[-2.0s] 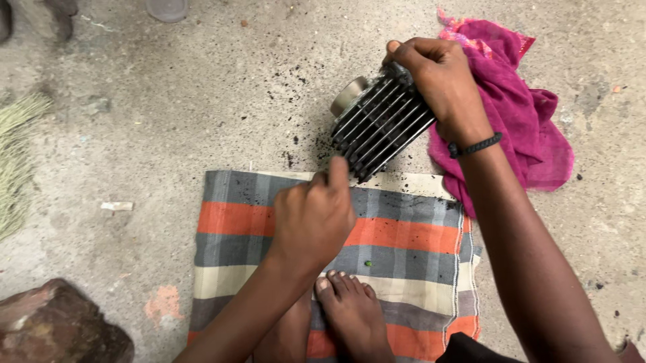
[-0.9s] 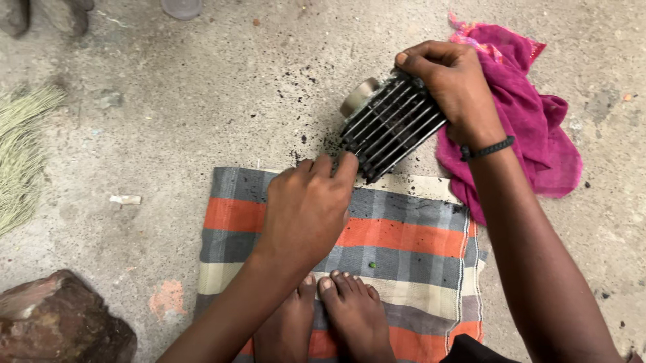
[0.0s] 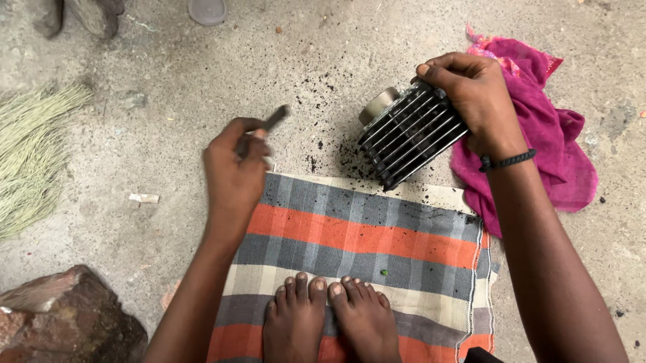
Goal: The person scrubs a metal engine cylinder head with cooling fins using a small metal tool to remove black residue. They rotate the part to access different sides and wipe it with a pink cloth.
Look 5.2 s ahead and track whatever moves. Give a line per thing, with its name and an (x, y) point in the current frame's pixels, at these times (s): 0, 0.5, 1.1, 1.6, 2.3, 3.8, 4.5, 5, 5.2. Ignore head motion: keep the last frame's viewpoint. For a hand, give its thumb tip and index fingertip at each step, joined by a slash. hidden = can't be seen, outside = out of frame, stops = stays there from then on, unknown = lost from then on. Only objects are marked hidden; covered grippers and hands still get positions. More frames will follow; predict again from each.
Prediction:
small flat metal scraper: (262, 130) (232, 113) (234, 114) (220, 135) hidden (337, 141) (354, 197) (366, 167) (372, 164)
pink cloth: (538, 129) (538, 129) (538, 129) (522, 129) (412, 61) (517, 65) (526, 63) stops
left hand: (263, 134)/(270, 128) (228, 140)/(230, 106) (230, 147)/(227, 126) (201, 138)/(202, 119) (420, 108)/(437, 87) (331, 153)/(329, 150) (364, 196)/(355, 189) (358, 188)/(358, 175) (365, 179)/(361, 177)
right hand: (424, 71)/(420, 74) (430, 67)/(424, 70) (465, 66)/(464, 60) (528, 152)/(531, 149) (457, 70)/(455, 10) (345, 296)/(346, 282) stops

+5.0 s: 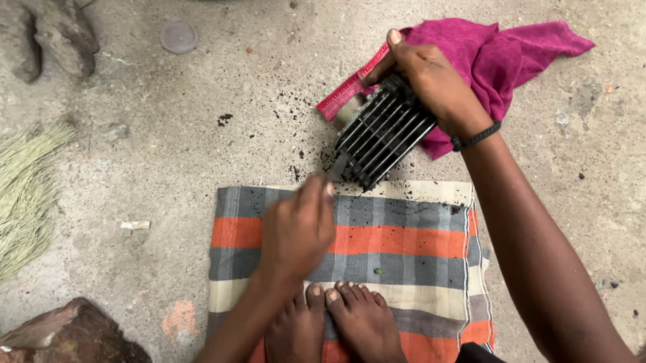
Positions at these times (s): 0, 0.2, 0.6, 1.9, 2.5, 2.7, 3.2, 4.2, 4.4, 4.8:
black finned engine cylinder: (385, 131) (385, 133) (384, 132) (406, 146) (400, 146) (396, 142) (401, 146) (398, 145) stops
small flat metal scraper: (335, 173) (341, 171) (346, 175) hidden hidden hidden (335, 171) (354, 186) (351, 179) (379, 162)
left hand: (330, 195)/(329, 182) (335, 185)/(332, 184) (341, 204)/(338, 186) (334, 192)/(347, 184) (346, 193)/(353, 176) (351, 191)/(352, 180) (330, 177)/(328, 181) (348, 188)/(346, 192) (347, 191)/(346, 188) (364, 193)/(369, 183)

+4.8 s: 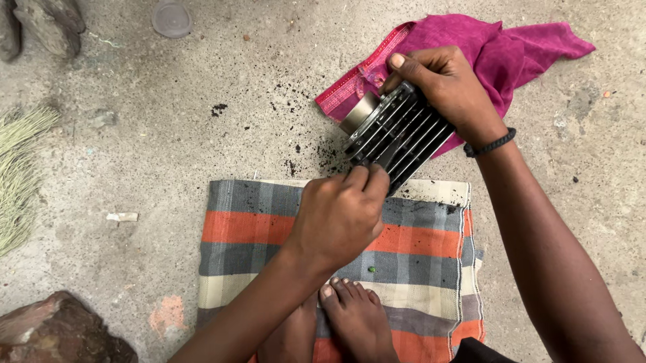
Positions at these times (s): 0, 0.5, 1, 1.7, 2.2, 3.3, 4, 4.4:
small flat metal scraper: (386, 159) (390, 162) hidden hidden hidden hidden (374, 151) hidden
left hand: (368, 191)/(374, 181) (369, 192)/(377, 181) (366, 195)/(373, 182) (348, 193)/(355, 183) (363, 182)/(366, 179) (359, 179)/(362, 166) (356, 182)/(360, 169) (356, 175)/(353, 172)
right hand: (332, 304)/(329, 288) (331, 305)/(328, 290) (331, 305)/(329, 292) (330, 305)/(330, 291) (333, 307)/(331, 290) (333, 309)/(331, 292) (394, 70)/(393, 90) (407, 69)/(400, 87)

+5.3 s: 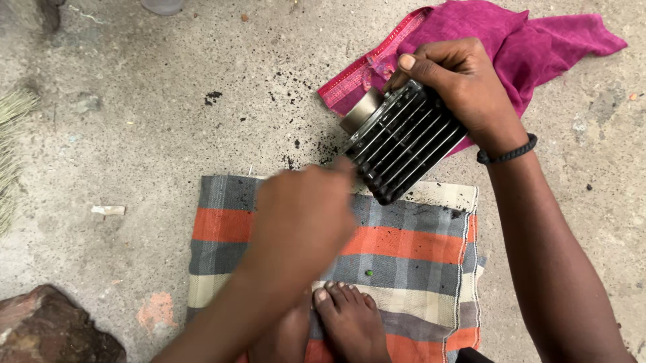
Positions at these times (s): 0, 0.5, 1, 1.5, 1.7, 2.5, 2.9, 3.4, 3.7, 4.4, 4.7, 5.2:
black finned engine cylinder: (406, 139) (410, 139) (411, 138) (407, 138) (407, 137) (392, 129) (399, 128) (397, 127) (398, 125) (394, 122) (393, 120) (393, 114)
small flat metal scraper: hidden hidden hidden hidden hidden (346, 161) (354, 167) (368, 145) (382, 126) (366, 141) (391, 142) hidden
left hand: (338, 190)/(337, 184) (350, 179)/(355, 166) (347, 174)/(355, 158) (327, 181)/(334, 169) (327, 184)/(336, 170) (341, 177)/(332, 169) (350, 194)/(343, 191) (356, 168)/(357, 168) (356, 143)/(365, 145) (358, 151)/(354, 146) (379, 163)/(376, 163) (392, 163)/(394, 148)
right hand: (401, 63)/(396, 83) (411, 59)/(403, 79) (411, 58)/(403, 78) (407, 61)/(401, 78) (414, 57)/(404, 77) (381, 52)/(378, 74) (389, 36)/(381, 69) outside/(390, 59) (460, 1)/(391, 58) outside/(390, 48) outside/(390, 47) outside/(386, 54)

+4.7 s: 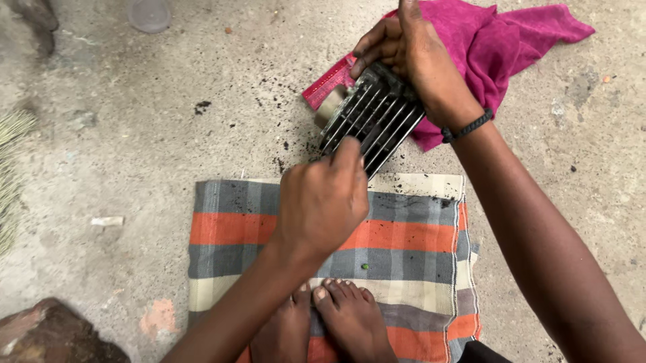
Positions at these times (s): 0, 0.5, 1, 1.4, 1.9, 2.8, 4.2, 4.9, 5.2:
black finned engine cylinder: (371, 121) (370, 115) (371, 118) (371, 117) (371, 120) (372, 121) (381, 130) (385, 128) (385, 120)
small flat metal scraper: (367, 141) hidden hidden hidden hidden hidden (368, 156) (386, 152) (385, 153)
left hand: (358, 161)/(355, 161) (372, 161)/(372, 146) (375, 159)/(376, 138) (368, 174)/(369, 151) (367, 181)/(370, 154) (360, 183)/(360, 160) (345, 166)/(348, 165) (344, 175)/(360, 169) (368, 166)/(378, 164)
right hand: outside/(363, 55) outside/(360, 61) outside/(367, 61) outside/(365, 62) outside/(368, 61) outside/(370, 61) (443, 2)/(386, 68) outside/(391, 69) (458, 0)/(395, 70)

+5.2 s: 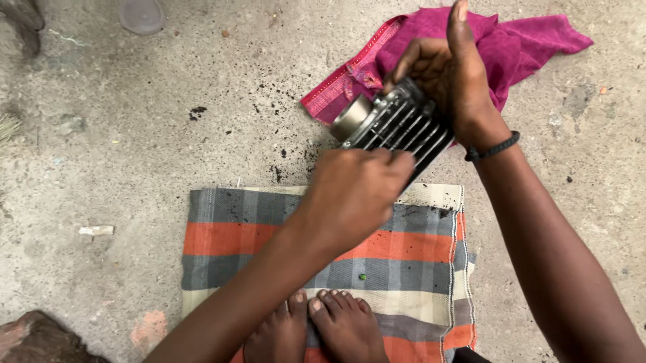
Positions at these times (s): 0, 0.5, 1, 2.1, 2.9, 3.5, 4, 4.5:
small flat metal scraper: (394, 164) (392, 166) hidden hidden (356, 182) (347, 187) (363, 169) (366, 167)
left hand: (376, 177)/(386, 175) (345, 183)/(361, 183) (393, 165)/(403, 165) (389, 199)/(394, 194) (318, 212)/(329, 204) (315, 207)/(323, 202) (345, 186)/(351, 184) (336, 187)/(345, 184)
right hand: (474, 14)/(404, 80) (478, 18)/(403, 79) (482, 9)/(407, 78) (488, 10)/(415, 79) (466, 10)/(397, 77) (451, 10)/(392, 74) (437, 8)/(387, 75) (432, 12)/(386, 75)

